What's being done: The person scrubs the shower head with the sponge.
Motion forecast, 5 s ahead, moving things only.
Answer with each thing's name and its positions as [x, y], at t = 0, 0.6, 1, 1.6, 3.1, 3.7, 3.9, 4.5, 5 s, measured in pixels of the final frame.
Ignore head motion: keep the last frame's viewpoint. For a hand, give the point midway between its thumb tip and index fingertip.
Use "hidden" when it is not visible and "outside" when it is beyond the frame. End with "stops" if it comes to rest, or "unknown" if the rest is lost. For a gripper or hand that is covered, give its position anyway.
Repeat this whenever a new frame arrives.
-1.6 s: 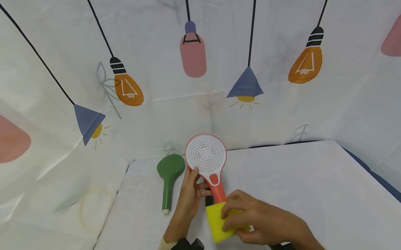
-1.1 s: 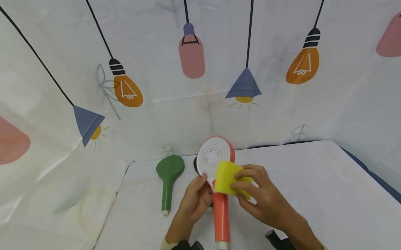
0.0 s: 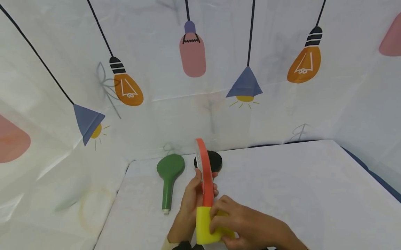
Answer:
red shower head: [207, 179] [209, 177] [218, 183] [220, 186] [212, 181] [215, 184] [214, 184] [207, 180] [214, 182]
yellow sponge: [214, 225] [217, 205] [231, 180] [229, 181] [221, 199] [228, 177] [225, 182] [223, 215] [223, 211]
left hand: [207, 170] [208, 172] [216, 176] [214, 175] [202, 171] [207, 174] [204, 172] [196, 169] [206, 172]
right hand: [218, 237] [221, 218] [234, 191] [230, 189] [222, 209] [229, 185] [228, 192] [227, 224] [227, 223]

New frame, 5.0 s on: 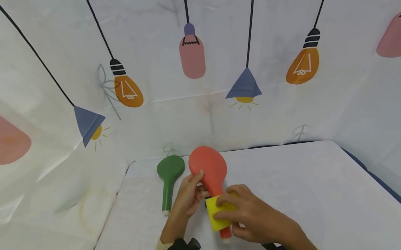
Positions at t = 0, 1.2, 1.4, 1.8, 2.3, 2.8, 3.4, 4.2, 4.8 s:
red shower head: [214, 183] [213, 183] [208, 179] [209, 180] [214, 183] [214, 184] [207, 178] [227, 184] [242, 179]
yellow sponge: [223, 212] [218, 216] [220, 228] [219, 218] [225, 185] [224, 187] [224, 215] [258, 203] [289, 175]
left hand: [206, 172] [206, 172] [198, 169] [197, 169] [204, 174] [205, 173] [197, 167] [220, 174] [235, 169]
right hand: [227, 224] [220, 230] [224, 238] [226, 227] [227, 194] [227, 196] [228, 226] [262, 207] [290, 177]

